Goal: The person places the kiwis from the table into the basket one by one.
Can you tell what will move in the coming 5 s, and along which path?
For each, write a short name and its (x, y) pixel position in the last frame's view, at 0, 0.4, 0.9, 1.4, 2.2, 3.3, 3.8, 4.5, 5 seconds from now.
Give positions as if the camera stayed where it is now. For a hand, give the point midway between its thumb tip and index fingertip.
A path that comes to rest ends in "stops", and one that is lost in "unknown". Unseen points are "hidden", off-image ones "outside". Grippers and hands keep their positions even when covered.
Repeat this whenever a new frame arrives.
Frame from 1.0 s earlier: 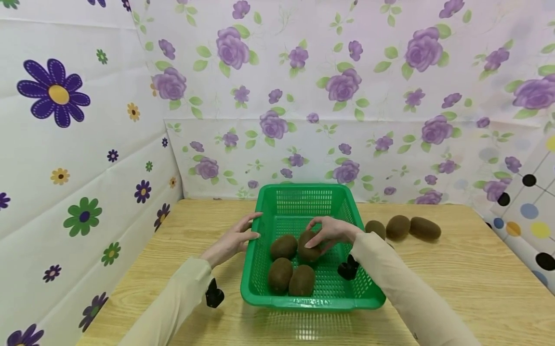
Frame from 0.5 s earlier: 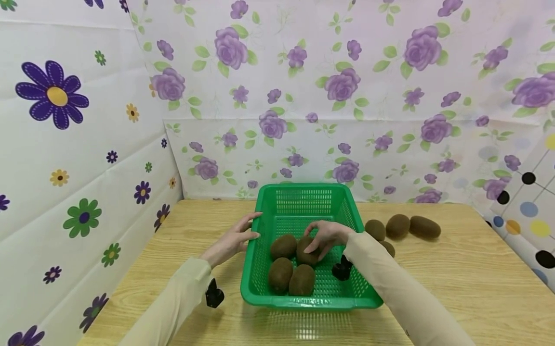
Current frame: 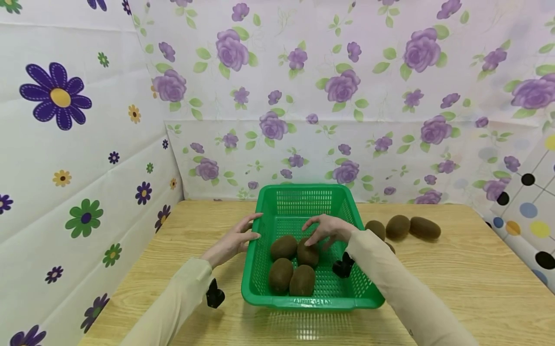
brown kiwi: (390, 248) (390, 248) (390, 248) (390, 248) (390, 248) (385, 253) (385, 253) (394, 239) (388, 217)
right hand: (300, 236) (302, 223) (326, 211) (360, 214) (384, 239) (377, 246) (378, 246) (392, 231) (388, 210)

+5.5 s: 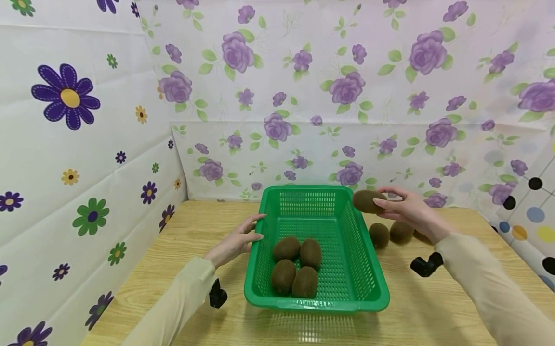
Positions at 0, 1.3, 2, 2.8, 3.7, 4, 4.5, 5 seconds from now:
brown kiwi: (369, 202) (295, 216) (292, 227) (287, 229) stops
right hand: (370, 195) (295, 209) (291, 220) (290, 224) (300, 201) (314, 199) (351, 193) (398, 199)

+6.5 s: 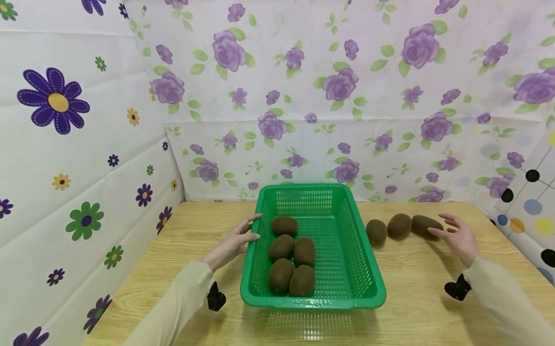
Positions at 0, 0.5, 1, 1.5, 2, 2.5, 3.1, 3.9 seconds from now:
long brown kiwi: (427, 227) (427, 227) (426, 226) (431, 226) (434, 226) (430, 217) (397, 200) (339, 196)
right hand: (427, 219) (424, 221) (420, 222) (425, 223) (427, 223) (427, 214) (398, 197) (342, 190)

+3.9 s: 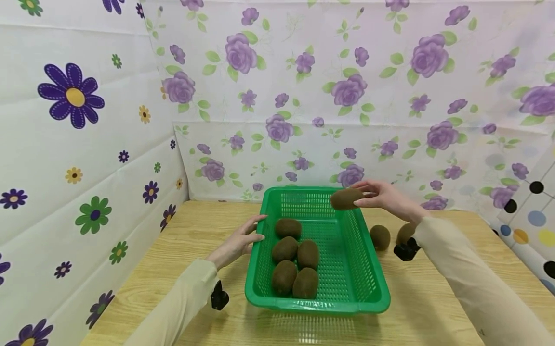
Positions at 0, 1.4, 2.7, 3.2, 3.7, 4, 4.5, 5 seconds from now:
long brown kiwi: (347, 199) (314, 227) (312, 228) (325, 231) stops
right hand: (348, 194) (308, 221) (308, 214) (328, 191) (366, 193) (386, 203) (400, 215) (408, 225)

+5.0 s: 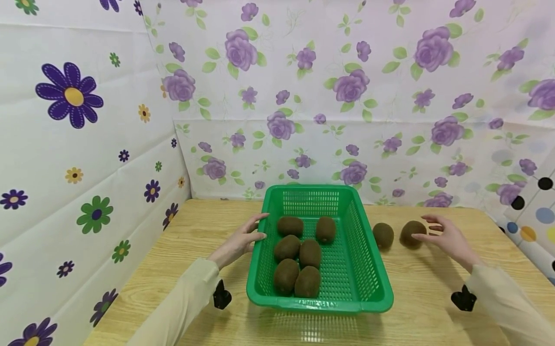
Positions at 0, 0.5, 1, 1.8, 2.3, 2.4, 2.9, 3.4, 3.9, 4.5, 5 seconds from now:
brown kiwi: (413, 234) (413, 234) (413, 234) (412, 233) (405, 227) (403, 226) (381, 222) (353, 231) (337, 266) (339, 289) (338, 290)
right hand: (412, 223) (414, 227) (410, 226) (409, 226) (403, 221) (400, 220) (378, 216) (349, 226) (330, 260) (333, 290) (333, 291)

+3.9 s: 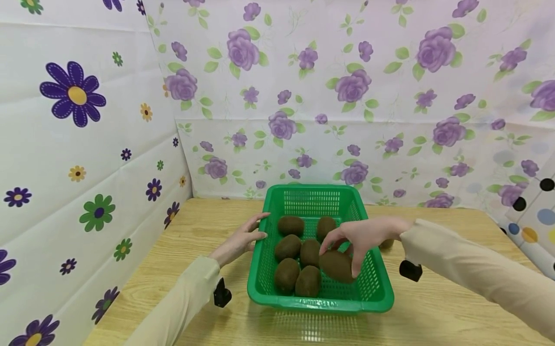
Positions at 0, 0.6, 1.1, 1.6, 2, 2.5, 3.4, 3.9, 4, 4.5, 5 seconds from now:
brown kiwi: (338, 266) (340, 288) (339, 290) (345, 287) stops
right hand: (331, 260) (334, 289) (334, 290) (333, 279) (334, 250) (355, 216) (387, 211) (386, 221) (386, 221) (384, 226) (379, 228)

